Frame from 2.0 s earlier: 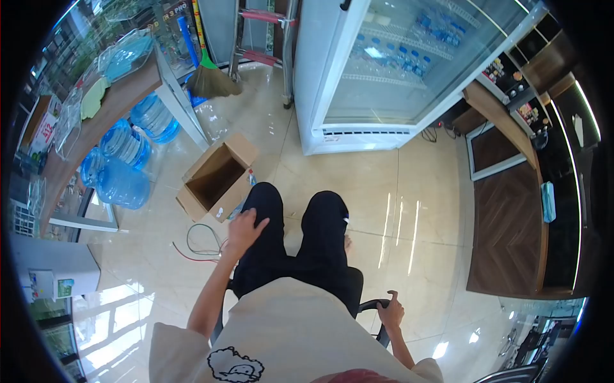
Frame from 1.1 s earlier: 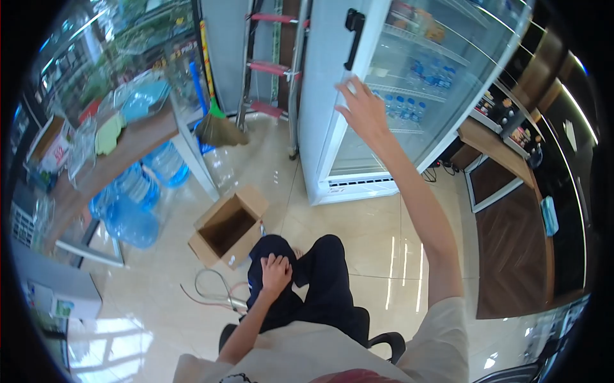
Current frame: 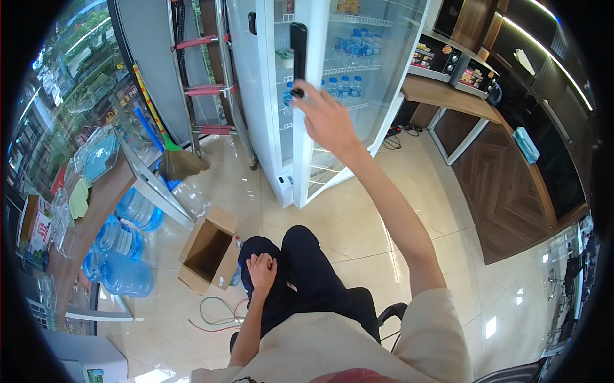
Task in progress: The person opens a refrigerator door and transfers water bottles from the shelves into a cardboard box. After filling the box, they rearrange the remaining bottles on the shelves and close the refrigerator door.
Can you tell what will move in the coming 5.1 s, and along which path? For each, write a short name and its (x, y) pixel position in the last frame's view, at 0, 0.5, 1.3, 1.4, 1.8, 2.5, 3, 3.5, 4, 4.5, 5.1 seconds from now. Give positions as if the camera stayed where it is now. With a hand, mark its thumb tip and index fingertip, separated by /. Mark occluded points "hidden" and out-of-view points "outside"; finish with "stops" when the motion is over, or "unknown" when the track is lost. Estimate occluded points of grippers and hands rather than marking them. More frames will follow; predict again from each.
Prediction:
glass refrigerator door: (353, 86) (409, 100) (454, 148) (453, 148) (448, 151) (441, 161) (450, 158) (454, 142) (448, 166) stops
open cardboard box: (209, 251) (209, 251) (214, 248) (217, 250) (240, 236) (297, 205) (341, 188) stops
left hand: (274, 259)/(270, 263) (258, 254)/(254, 256) (238, 264)/(225, 260) (242, 270)/(230, 264) (249, 253)/(247, 256) (292, 223)/(295, 223) (335, 209)/(339, 218) (359, 236)/(354, 228) (329, 236)/(330, 232) (310, 224)/(312, 223) (299, 196)/(300, 194)
right hand: (312, 116)/(300, 106) (383, 235)/(395, 210) (427, 212)/(437, 207) (431, 211)/(439, 206) (435, 210)/(442, 206) (428, 209)/(431, 206) (438, 209)/(440, 207) (439, 212)/(445, 209) (379, 246)/(389, 234) (363, 226)/(366, 212) (369, 197)/(371, 188)

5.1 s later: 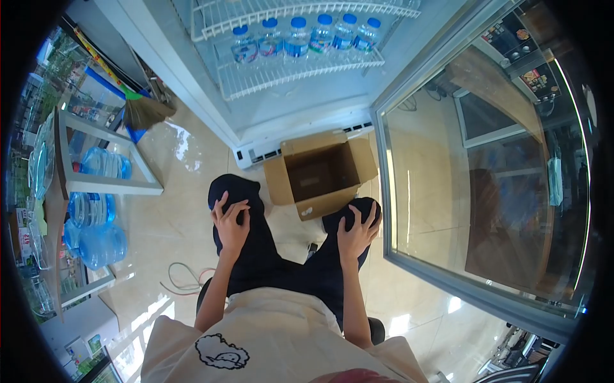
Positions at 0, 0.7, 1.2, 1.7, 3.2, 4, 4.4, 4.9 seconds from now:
small blue-capped water bottle: hidden outside outside hidden (314, 190) hidden hidden hidden
small blue-capped water bottle: hidden outside outside hidden (309, 177) hidden hidden hidden
left hand: (245, 210)/(246, 208) (324, 30)/(325, 19) outside unknown
right hand: (346, 219)/(353, 207) (379, 7)/outside outside unknown

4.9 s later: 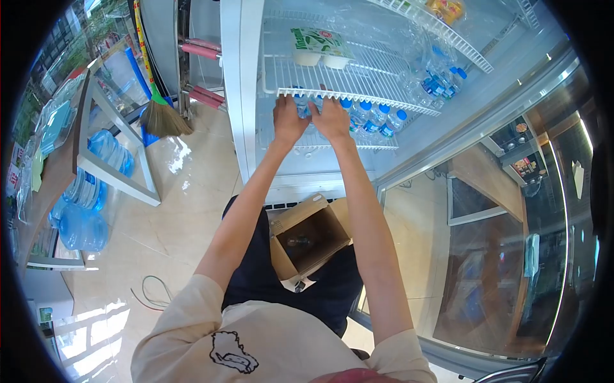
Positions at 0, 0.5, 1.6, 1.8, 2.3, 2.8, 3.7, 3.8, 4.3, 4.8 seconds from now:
small blue-capped water bottle: (299, 107) (285, 178) (295, 242) (291, 244) hidden hidden hidden hidden hidden hidden
small blue-capped water bottle: (319, 105) (339, 176) (305, 243) (302, 248) hidden hidden hidden hidden hidden hidden
small blue-capped water bottle: (345, 113) (345, 113) (345, 113) (345, 113) (345, 113) (330, 129) (302, 249) (301, 249) (309, 232) hidden
small blue-capped water bottle: (360, 115) (360, 115) (360, 115) (360, 115) (360, 115) (356, 125) (311, 242) (309, 242) hidden hidden
left hand: (306, 113)/(293, 94) (298, 187)/(284, 169) (287, 245)/(297, 238) (282, 248)/(291, 240) (319, 216)/(318, 207) (341, 138)/(330, 119) (294, 253)/(305, 245) (294, 252)/(305, 243) (309, 239)/(313, 233) (381, 131)/(376, 106)
right hand: (312, 105)/(326, 86) (343, 190)/(359, 182) (305, 256)/(304, 251) (299, 262)/(298, 257) (331, 207)/(336, 201) (355, 123)/(363, 113) (312, 249)/(311, 240) (310, 253)/(308, 245) (326, 224)/(327, 218) (396, 124)/(404, 114)

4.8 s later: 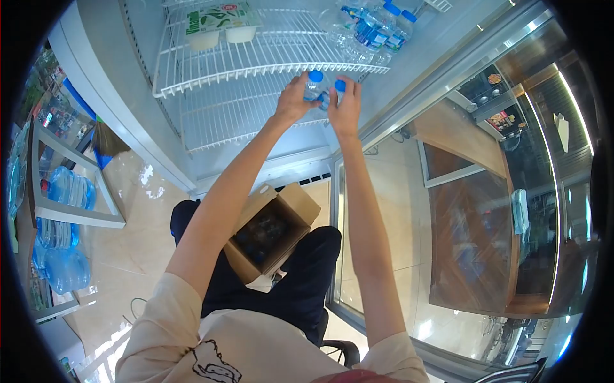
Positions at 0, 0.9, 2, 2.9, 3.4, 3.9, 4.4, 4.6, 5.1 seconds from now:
small blue-capped water bottle: (313, 88) (254, 255) (259, 248) hidden hidden hidden hidden hidden hidden
small blue-capped water bottle: (335, 96) (271, 234) hidden hidden hidden hidden hidden hidden hidden
small blue-capped water bottle: (376, 29) hidden hidden (371, 29) (379, 40) (389, 56) (359, 178) (304, 205) (254, 257)
small blue-capped water bottle: (396, 34) hidden hidden (385, 34) (400, 39) (402, 55) (365, 149) (327, 196) (272, 233)
left hand: (318, 102)/(307, 74) (257, 260)/(262, 247) (257, 245)/(257, 235) (257, 260)/(257, 254) (257, 258)/(258, 252) (287, 207)/(283, 197) (337, 178)/(342, 152) (304, 220)/(294, 198) (264, 259)/(253, 247)
right hand: (333, 90)/(341, 76) (272, 247)/(271, 240) (310, 240)/(308, 237) (373, 4)/(400, 9) (383, 16)/(390, 24) (418, 43)/(426, 49) (372, 167)/(371, 129) (323, 205)/(319, 182) (273, 231)/(267, 230)

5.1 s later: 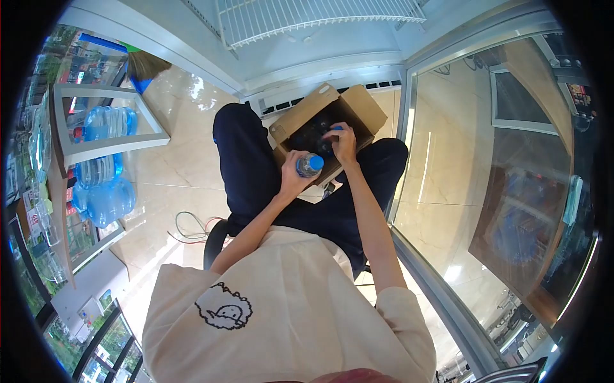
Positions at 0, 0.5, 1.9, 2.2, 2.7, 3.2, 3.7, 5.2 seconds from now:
small blue-capped water bottle: (308, 165) (317, 143) hidden hidden hidden hidden hidden hidden
small blue-capped water bottle: hidden hidden hidden hidden hidden outside (305, 154) (313, 150)
small blue-capped water bottle: hidden hidden hidden hidden hidden hidden (345, 133) (333, 146)
left hand: (318, 169)/(307, 153) (321, 153)/(317, 134) (378, 50)/(384, 43) unknown
right hand: (331, 137)/(325, 135) (328, 152)/(327, 148) (427, 36)/(432, 30) unknown

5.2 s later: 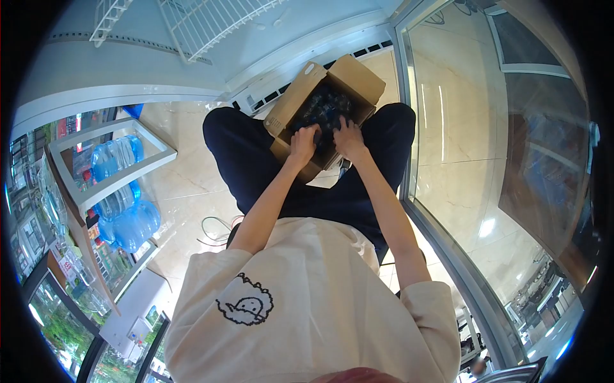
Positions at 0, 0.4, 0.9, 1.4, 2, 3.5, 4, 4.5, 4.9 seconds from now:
glass refrigerator door: (499, 134) (499, 134) (499, 134) (499, 134) (499, 134) (512, 103) (481, 85) (416, 35) outside
open cardboard box: (323, 113) (323, 114) (320, 133) (317, 160) (304, 210) (278, 258) (260, 260) (247, 263) (256, 256)
left hand: (312, 145)/(318, 132) (313, 145)/(311, 134) (319, 172)/(313, 157) (310, 186)/(313, 169) (300, 216)/(303, 201) (280, 255)/(272, 240) (269, 257)/(261, 245) (260, 261)/(254, 253) (242, 246)/(225, 240)
right hand: (337, 142)/(337, 132) (322, 155)/(320, 142) (320, 164)/(316, 155) (318, 193)/(316, 176) (304, 228)/(304, 212) (361, 248)/(392, 240) (339, 242)/(357, 239) (303, 228)/(297, 221) (265, 241)/(261, 237)

